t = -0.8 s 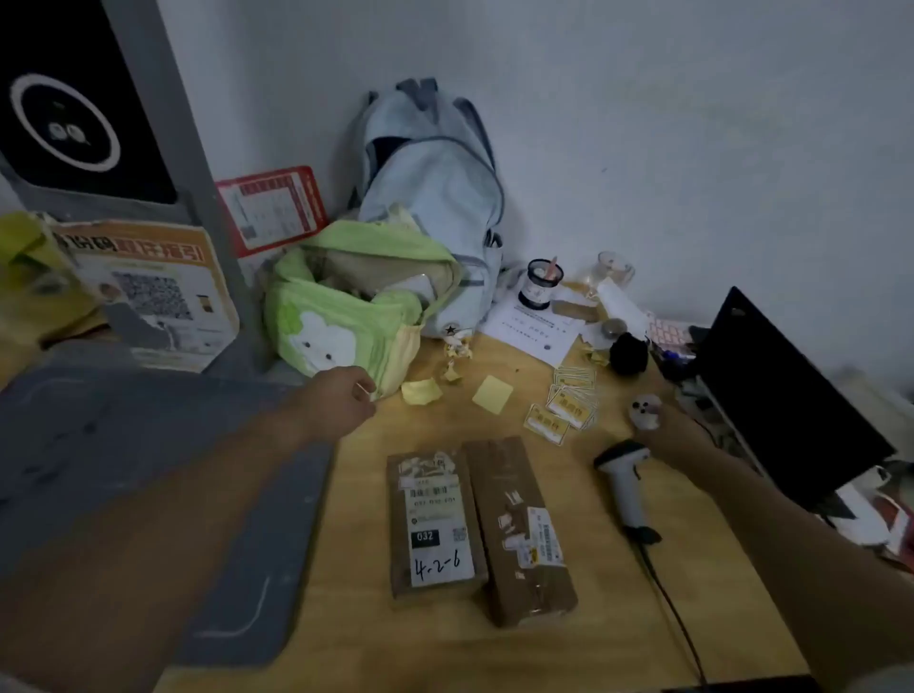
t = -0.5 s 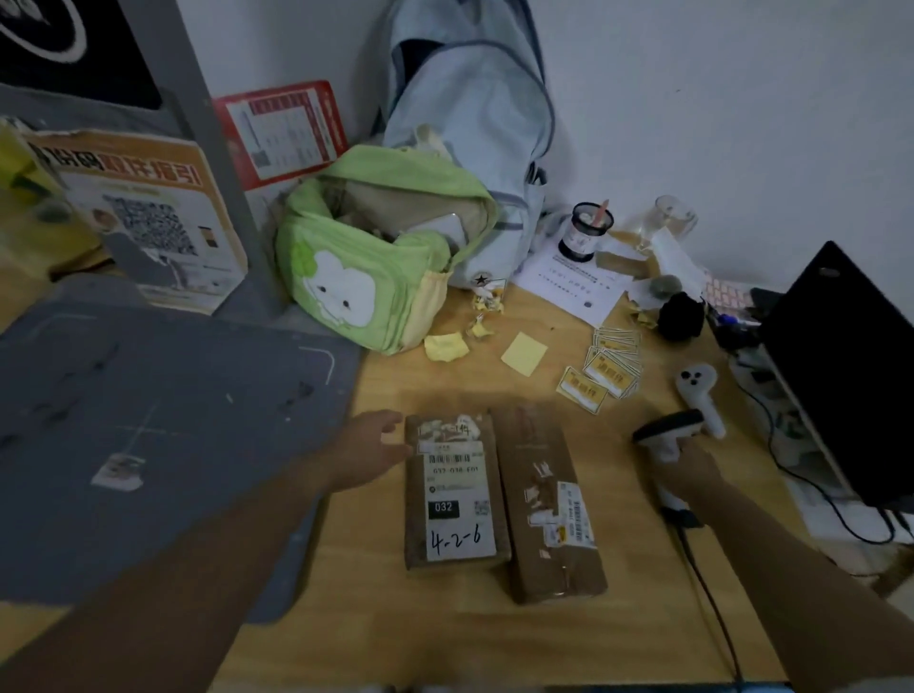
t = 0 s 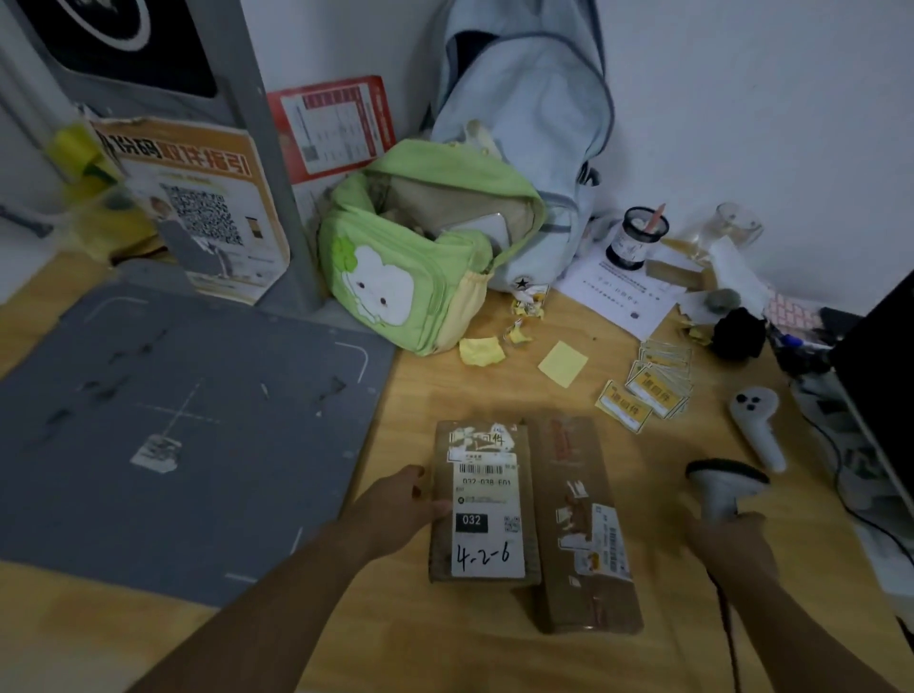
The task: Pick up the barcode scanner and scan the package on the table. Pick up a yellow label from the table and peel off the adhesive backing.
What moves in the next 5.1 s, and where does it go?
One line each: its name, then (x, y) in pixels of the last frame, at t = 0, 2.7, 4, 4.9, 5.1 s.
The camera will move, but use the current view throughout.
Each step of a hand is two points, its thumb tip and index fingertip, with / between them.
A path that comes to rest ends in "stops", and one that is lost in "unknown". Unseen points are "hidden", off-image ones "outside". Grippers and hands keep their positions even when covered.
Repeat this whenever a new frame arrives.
gray and black barcode scanner: (723, 500) hidden (676, 588) (670, 595) (670, 595)

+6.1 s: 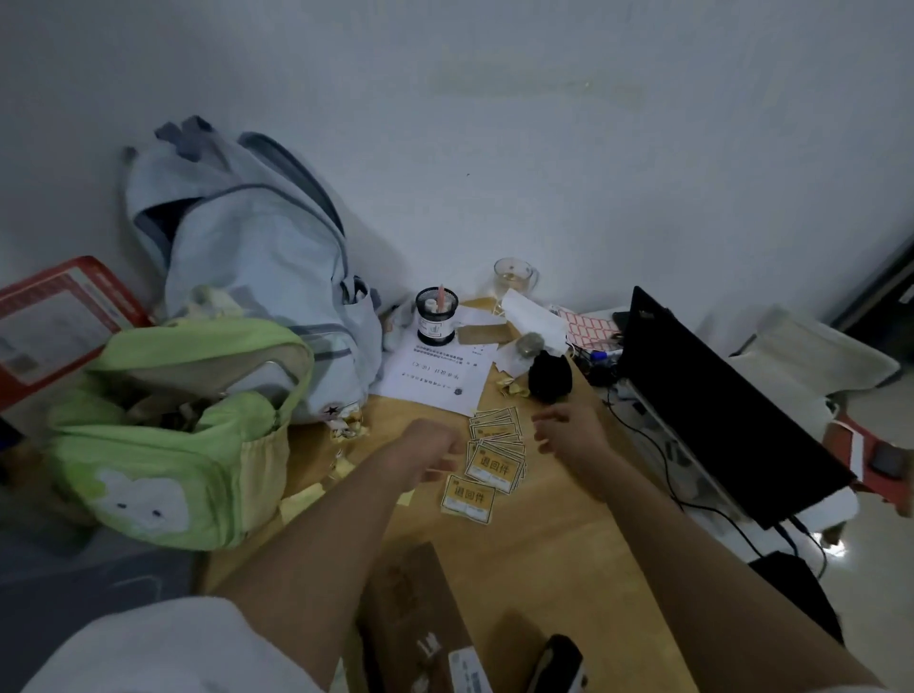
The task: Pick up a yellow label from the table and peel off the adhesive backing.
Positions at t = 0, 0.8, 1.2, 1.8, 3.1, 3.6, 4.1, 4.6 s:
yellow return label: (493, 466) (494, 470) (499, 472) (472, 435) (80, 442) outside outside outside
left hand: (459, 441)/(463, 446) (475, 464)/(473, 462) (485, 481)/(478, 467) (449, 440)/(447, 442) (54, 471)/(17, 489) outside outside (30, 422)/(33, 394)
right hand: (540, 424)/(530, 424) (509, 466)/(513, 470) (516, 463)/(515, 467) (496, 424)/(495, 431) (143, 417)/(160, 408) outside outside outside

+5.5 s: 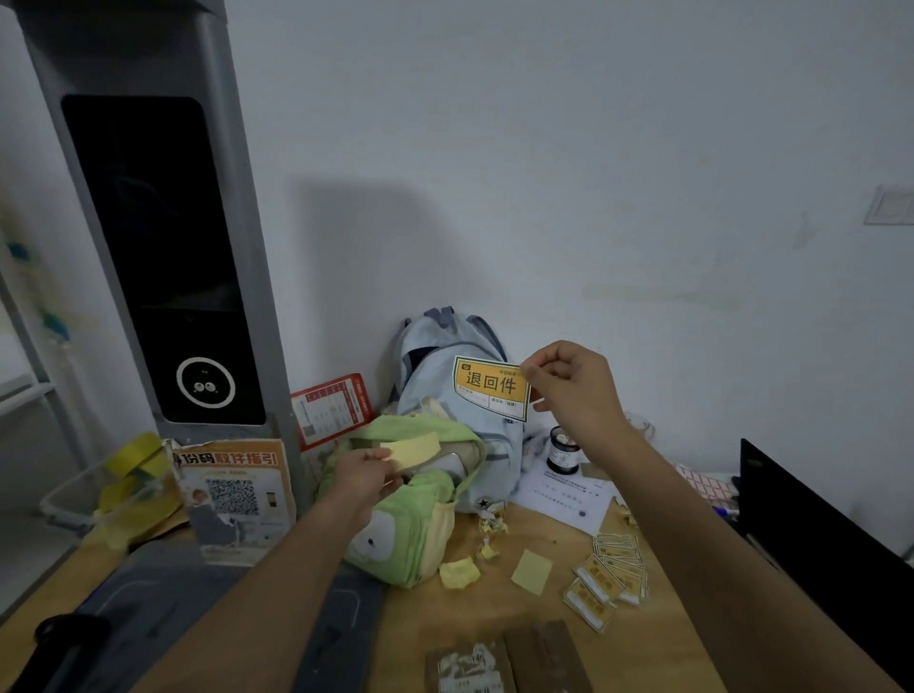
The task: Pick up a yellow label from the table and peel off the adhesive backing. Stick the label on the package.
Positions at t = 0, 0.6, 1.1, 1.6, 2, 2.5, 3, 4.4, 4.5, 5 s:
cardboard package marked 4-2-6: (468, 670) (468, 670) (468, 670) (468, 670) (468, 670) (468, 670) (468, 670) (463, 656) (464, 640) (515, 537)
yellow return label: (491, 387) (530, 414) (506, 412) (488, 431) (480, 494) (469, 601) (469, 654) (462, 638) (461, 619) (497, 494)
pale yellow label backing paper: (411, 451) (438, 526) (459, 588) stops
left hand: (394, 466)/(394, 457) (467, 494)/(447, 488) (479, 398)/(480, 412) (469, 441)/(461, 437) (459, 496)/(454, 493) (449, 602)/(441, 600) (449, 653)/(442, 651) (444, 639)/(431, 658) (444, 621)/(433, 637) (472, 505)/(463, 508)
right hand: (528, 368)/(528, 373) (560, 397)/(557, 399) (525, 418)/(528, 393) (515, 433)/(508, 404) (498, 499)/(508, 458) (484, 600)/(495, 565) (487, 657)/(498, 617) (486, 637)/(482, 656) (489, 623)/(482, 636) (524, 511)/(525, 505)

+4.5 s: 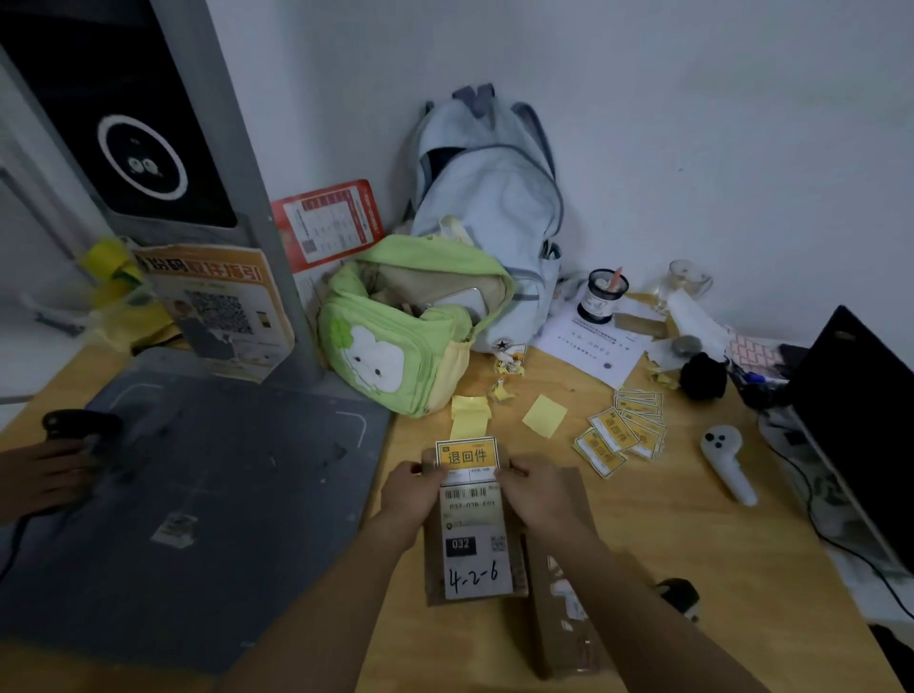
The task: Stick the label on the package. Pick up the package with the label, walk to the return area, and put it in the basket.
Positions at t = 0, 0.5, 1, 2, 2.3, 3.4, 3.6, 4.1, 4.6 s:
cardboard package marked 4-2-6: (473, 524) (532, 416) (683, 272) hidden hidden hidden hidden hidden hidden
yellow return label: (467, 460) (527, 343) (658, 178) hidden hidden hidden hidden hidden hidden
left hand: (449, 460)/(436, 470) (494, 353)/(483, 356) (610, 185)/(591, 193) unknown
right hand: (498, 468)/(488, 478) (558, 366)/(558, 358) (692, 214)/(704, 206) unknown

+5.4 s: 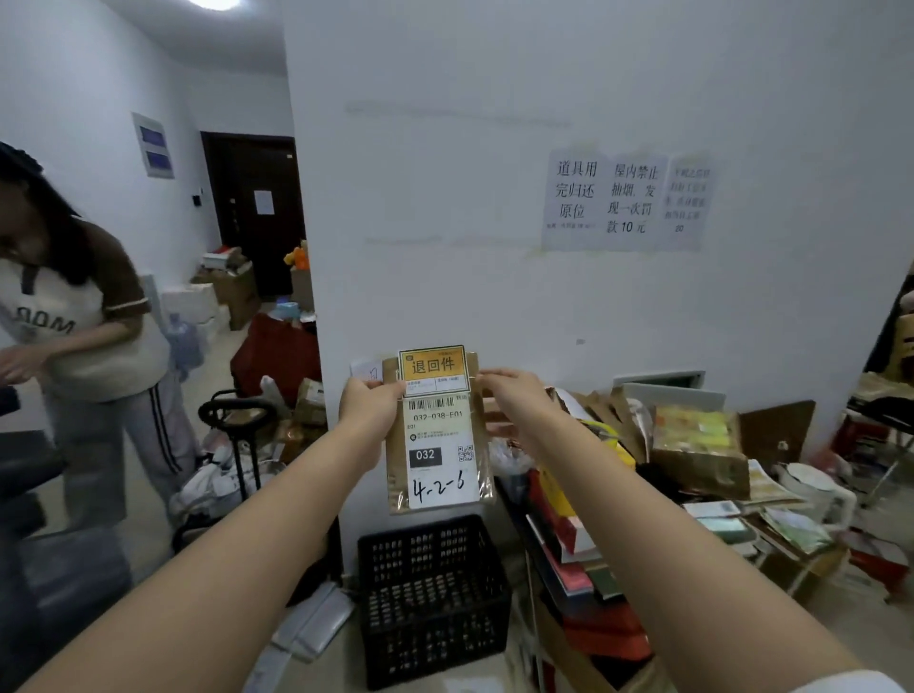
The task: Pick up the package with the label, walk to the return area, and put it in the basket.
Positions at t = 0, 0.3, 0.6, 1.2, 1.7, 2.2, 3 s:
cardboard package marked 4-2-6: (437, 432) (441, 411) (429, 394) (400, 374) (399, 450) (402, 519) (406, 575)
yellow return label: (434, 370) (437, 362) (430, 355) (400, 350) (399, 433) (400, 504) (405, 564)
left hand: (401, 379)/(394, 384) (410, 370)/(402, 373) (408, 363)/(400, 363) (390, 364)/(390, 353) (399, 445)/(391, 437) (398, 521)/(396, 515) (402, 576)/(395, 574)
right hand: (480, 384)/(470, 381) (478, 372)/(467, 370) (456, 365)/(452, 366) (414, 352)/(424, 357) (409, 437)/(413, 438) (412, 514)/(408, 512) (406, 576)/(406, 574)

